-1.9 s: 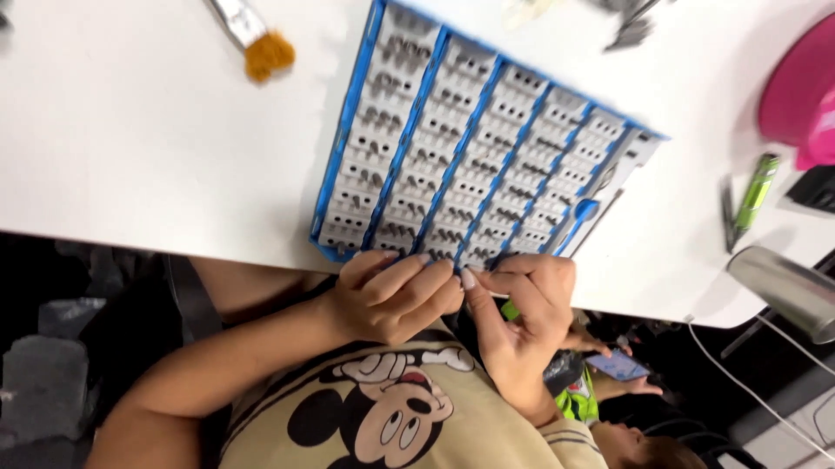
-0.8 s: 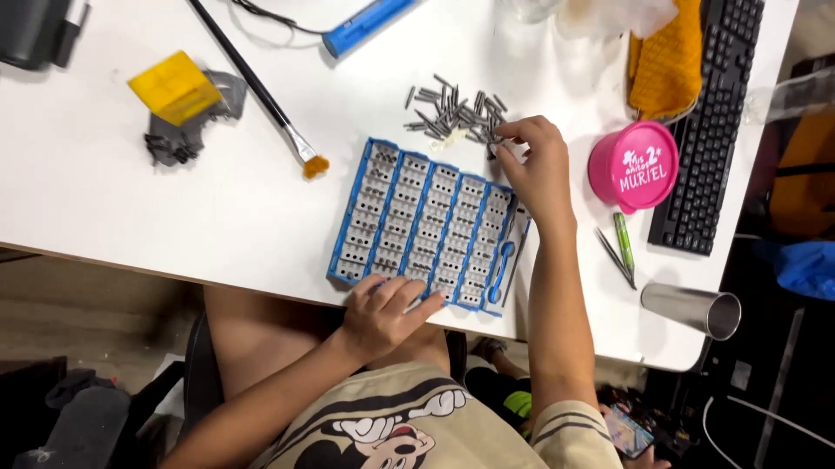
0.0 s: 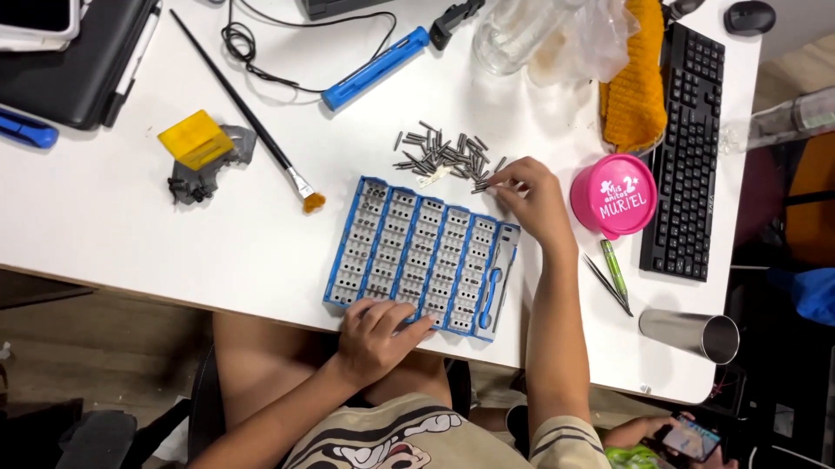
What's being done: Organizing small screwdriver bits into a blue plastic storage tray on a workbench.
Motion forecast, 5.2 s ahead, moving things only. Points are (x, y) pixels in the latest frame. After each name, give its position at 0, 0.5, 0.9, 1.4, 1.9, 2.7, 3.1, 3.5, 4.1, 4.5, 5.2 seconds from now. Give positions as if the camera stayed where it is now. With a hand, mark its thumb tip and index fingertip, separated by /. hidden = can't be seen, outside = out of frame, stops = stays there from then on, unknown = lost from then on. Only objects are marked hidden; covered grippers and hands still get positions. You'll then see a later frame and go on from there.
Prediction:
small dark metal screwdriver bit: (481, 189) (481, 190) (483, 182) (489, 178) (502, 211) (661, 320) (683, 356) (689, 367) (691, 380) (693, 389) (664, 382)
left hand: (435, 326)/(433, 320) (440, 329)/(437, 321) (436, 328)/(437, 321) (425, 323)/(425, 318) (458, 294)/(463, 290) (677, 385)/(690, 356) (676, 371)/(694, 368) (689, 402)/(700, 378) (701, 418)/(696, 388) (699, 417)/(698, 398) (665, 410)/(657, 397)
right hand: (491, 192)/(489, 182) (480, 195)/(483, 188) (487, 193)/(486, 188) (496, 180)/(489, 169) (522, 211)/(526, 196) (642, 308)/(633, 276) (677, 347)/(673, 328) (672, 350)/(677, 331) (685, 352)/(699, 353) (688, 363)/(700, 358) (669, 354)/(661, 341)

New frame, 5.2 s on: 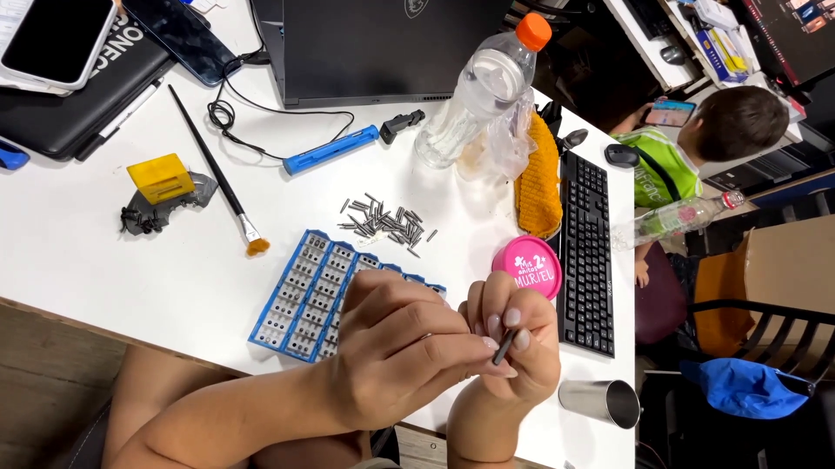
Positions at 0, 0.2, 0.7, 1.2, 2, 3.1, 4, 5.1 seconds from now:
small dark metal screwdriver bit: (504, 347) (498, 348) (378, 345) (327, 328) (457, 361) (438, 371) stops
left hand: (492, 352)/(487, 343) (488, 348)/(482, 342) (381, 342)/(367, 338) (327, 325)/(319, 328) (230, 317)/(227, 327) (254, 299)/(243, 325) (251, 301)/(248, 323) (252, 300)/(241, 327)
right hand: (517, 337)/(511, 326) (512, 338)/(508, 328) (385, 349)/(385, 339) (335, 334)/(328, 318) (456, 361)/(461, 357) (438, 376)/(445, 373) (436, 373)/(439, 370) (434, 372)/(437, 371)

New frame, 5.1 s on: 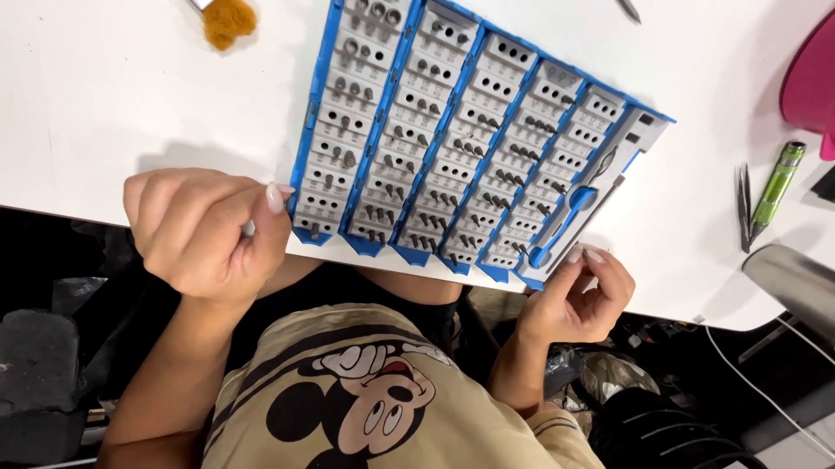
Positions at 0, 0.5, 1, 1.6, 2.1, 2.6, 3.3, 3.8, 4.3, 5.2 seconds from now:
small dark metal screwdriver bit: (582, 250) (583, 248) (582, 246) (586, 246) (584, 245) (656, 219) (660, 139) (649, 129) (647, 126) (637, 134)
left hand: (269, 180)/(270, 207) (267, 179)/(271, 206) (270, 177)/(269, 198) (270, 170)/(281, 186) (267, 173)/(274, 192) (266, 179)/(265, 202) (264, 172)/(271, 210) (265, 177)/(269, 212) (259, 185)/(265, 209) (420, 408)/(446, 397)
right hand: (582, 254)/(590, 259) (579, 252)/(588, 257) (580, 251)/(589, 258) (584, 248)/(596, 254) (582, 248)/(592, 254) (643, 221)/(684, 235) (653, 125)/(685, 147) (639, 128)/(671, 142) (648, 125)/(678, 137) (641, 129)/(680, 146)

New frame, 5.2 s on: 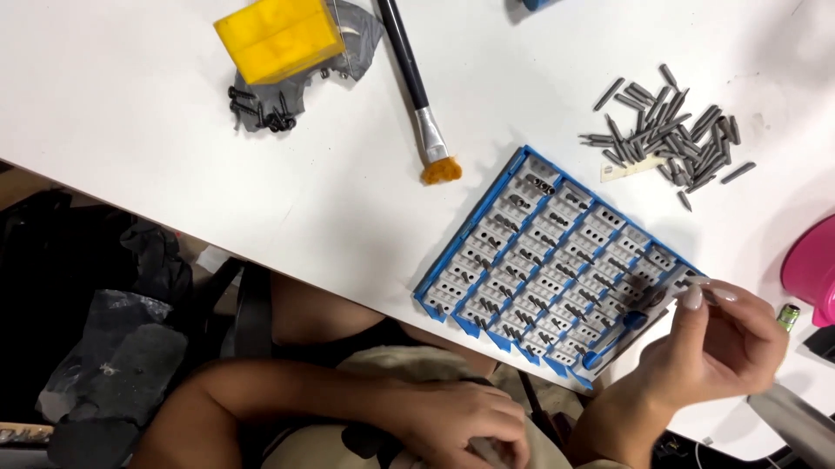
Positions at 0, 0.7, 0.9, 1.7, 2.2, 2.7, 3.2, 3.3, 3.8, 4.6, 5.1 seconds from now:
small dark metal screwdriver bit: (694, 287) (626, 269) (618, 275) (607, 276) (603, 277) (601, 277) (603, 277) (600, 278) (608, 276) (460, 303) (464, 308)
left hand: outside (539, 467)/outside (527, 459)/outside (511, 461)/outside outside outside outside/(546, 467) (556, 454)/(544, 446) (601, 218)/(589, 187) (560, 145)/(557, 164) (557, 136)/(551, 167)
right hand: (697, 284)/(726, 302) (626, 266)/(652, 280) (617, 273)/(644, 285) (611, 274)/(633, 288) (606, 277)/(628, 288) (603, 278)/(624, 287) (607, 276)/(627, 286) (603, 276)/(623, 289) (606, 275)/(629, 285) (471, 313)/(471, 313) (472, 320)/(477, 323)

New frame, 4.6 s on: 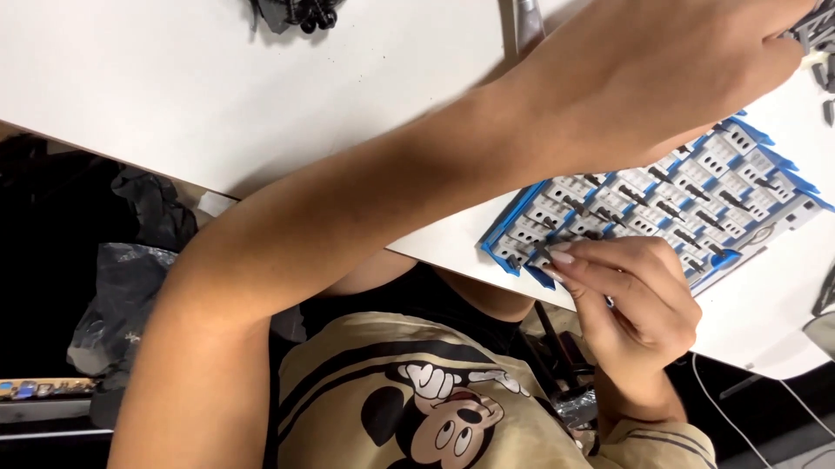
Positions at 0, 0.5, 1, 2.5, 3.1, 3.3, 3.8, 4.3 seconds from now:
left hand: (696, 42)/(704, 70) (702, 28)/(690, 75) (691, 27)/(691, 83) (686, 30)/(700, 84) stops
right hand: (559, 266)/(559, 266) (557, 273)/(562, 276) (549, 268)/(554, 270) (544, 271)/(552, 277) (540, 267)/(545, 272) (539, 271)/(543, 277) (538, 263)/(548, 270) (537, 265)/(548, 270)

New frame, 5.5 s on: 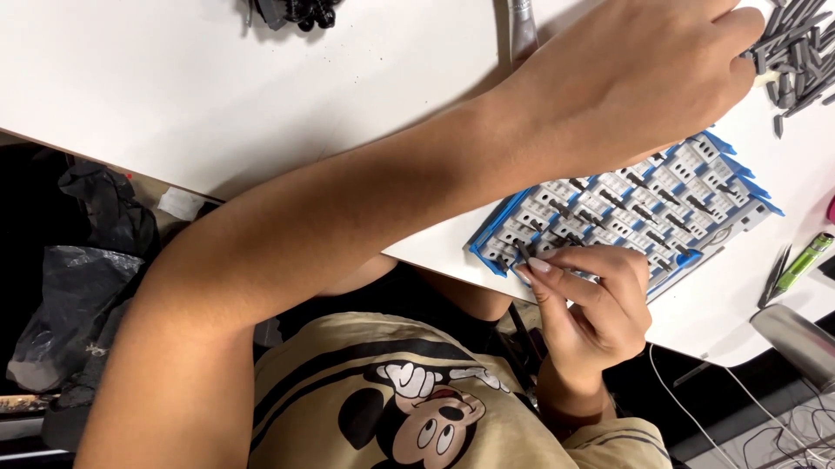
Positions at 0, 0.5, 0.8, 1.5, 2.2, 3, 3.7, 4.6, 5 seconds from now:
small dark metal screwdriver bit: hidden hidden hidden hidden hidden (818, 79) outside outside outside
left hand: (682, 46)/(677, 96) (682, 46)/(677, 96) (671, 50)/(669, 99) (711, 110)/(677, 97) (699, 99)/(673, 89) (699, 86)/(681, 73) outside outside outside
right hand: (525, 265)/(538, 274) (520, 260)/(533, 266) (528, 255)/(526, 260) (538, 278)/(555, 258) (779, 141)/(830, 113) (759, 106)/(778, 100) outside outside outside

